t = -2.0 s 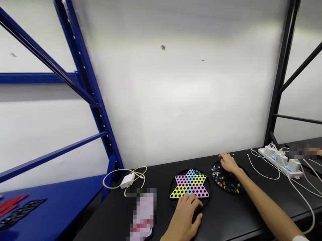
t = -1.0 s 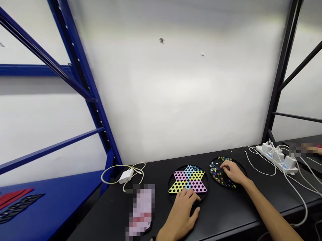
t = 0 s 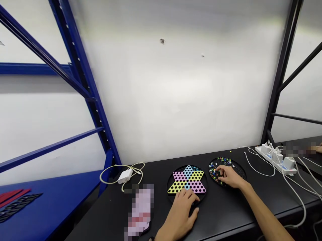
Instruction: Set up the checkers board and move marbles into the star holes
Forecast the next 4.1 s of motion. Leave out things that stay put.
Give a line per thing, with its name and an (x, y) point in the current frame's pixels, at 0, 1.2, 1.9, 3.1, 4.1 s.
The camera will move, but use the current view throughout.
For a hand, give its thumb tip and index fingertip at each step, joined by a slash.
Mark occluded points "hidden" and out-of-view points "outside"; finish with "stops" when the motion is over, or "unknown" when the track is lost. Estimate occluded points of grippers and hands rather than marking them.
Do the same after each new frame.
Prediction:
right hand: (220, 178)/(216, 172) (213, 178)/(219, 182) (213, 177)/(213, 176) (213, 171)/(217, 177) (210, 165)/(214, 172)

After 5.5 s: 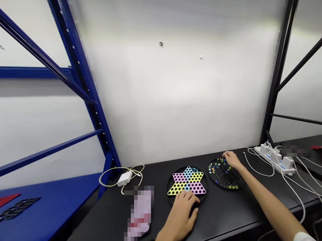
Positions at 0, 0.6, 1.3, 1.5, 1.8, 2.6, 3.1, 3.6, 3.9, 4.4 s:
handful of red marbles: hidden (224, 160) (220, 161) (221, 157) (212, 166) (201, 179) (204, 182) stops
handful of dark blue marbles: hidden hidden hidden hidden hidden hidden hidden hidden (233, 163) (221, 167)

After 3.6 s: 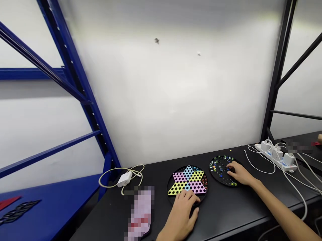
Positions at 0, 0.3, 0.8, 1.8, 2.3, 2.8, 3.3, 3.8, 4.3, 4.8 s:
handful of dark blue marbles: hidden (233, 161) (221, 166) (226, 159) (217, 163) (235, 157) (237, 163) (230, 154) (220, 156) (192, 196)
left hand: (196, 209)/(201, 206) (196, 209)/(200, 205) (196, 210)/(200, 205) (195, 209)/(200, 205) (196, 209)/(200, 205) (195, 210)/(200, 205) (195, 209)/(200, 205) (196, 209)/(200, 205) (195, 210)/(200, 206) (188, 198)/(192, 200)

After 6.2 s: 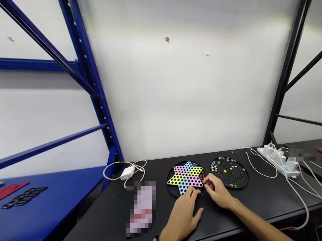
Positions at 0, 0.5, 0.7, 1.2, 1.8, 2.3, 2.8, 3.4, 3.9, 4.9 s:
handful of white marbles: hidden hidden hidden hidden hidden (215, 163) (219, 164) (229, 154) (227, 160) (220, 161)
left hand: (200, 210)/(202, 196) (195, 198)/(197, 195) (194, 197)/(197, 198) (193, 198)/(197, 194) (190, 196)/(195, 191) (188, 197)/(197, 191) (193, 198)/(198, 195) (194, 198)/(198, 196) (195, 198)/(198, 196) (195, 199)/(198, 199)
right hand: (205, 185)/(203, 186) (196, 189)/(195, 188) (192, 190)/(194, 194) (197, 199)/(191, 192) (214, 163)/(212, 161) (214, 163)/(212, 162) (219, 166)/(216, 167) (226, 151)/(227, 153) (224, 153)/(225, 157) (219, 155)/(217, 158)

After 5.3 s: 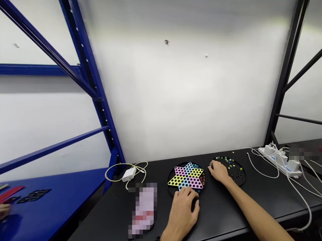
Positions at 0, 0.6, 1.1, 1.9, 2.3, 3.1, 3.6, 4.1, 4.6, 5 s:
handful of white marbles: (212, 167) (215, 157) (224, 152) (221, 159) (226, 158) (241, 163) (236, 164) (235, 157) (228, 158) (219, 158)
left hand: (195, 200)/(199, 199) (195, 200)/(198, 200) (195, 200)/(198, 200) (195, 200)/(198, 201) (195, 200)/(198, 201) (196, 198)/(199, 200) (195, 200)/(198, 201) (196, 198)/(199, 201) (195, 198)/(199, 200) (183, 189)/(187, 188)
right hand: (210, 166)/(211, 167) (212, 155)/(214, 159) (221, 145)/(219, 150) (219, 158)/(219, 157) (224, 158)/(224, 156) (239, 164)/(239, 164) (233, 166)/(234, 166) (231, 150)/(232, 156) (227, 159)/(226, 159) (215, 147)/(215, 153)

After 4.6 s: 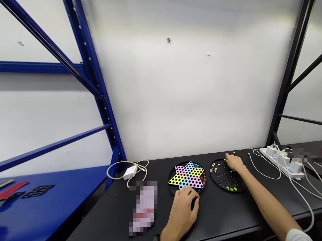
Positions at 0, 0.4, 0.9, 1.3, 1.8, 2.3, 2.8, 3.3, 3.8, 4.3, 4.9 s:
handful of white marbles: (229, 159) (220, 158) (175, 184) (175, 182) (174, 181) hidden hidden hidden hidden hidden hidden
handful of green marbles: hidden hidden hidden hidden hidden hidden (240, 170) (225, 185) (234, 172) (233, 167) (236, 161)
left hand: (196, 198)/(200, 201) (183, 189)/(188, 188) (170, 189)/(172, 189) (174, 188)/(176, 189) (174, 187)/(176, 190) (182, 187)/(182, 178) (190, 199)/(184, 181) stops
right hand: (228, 160)/(227, 160) (217, 148)/(216, 154) (168, 183)/(169, 186) (168, 187)/(167, 185) (165, 188)/(164, 188) (202, 161)/(200, 159) (239, 172)/(237, 170) (222, 184)/(225, 190) (232, 165)/(238, 177) (232, 168)/(232, 168) (232, 154)/(231, 159)

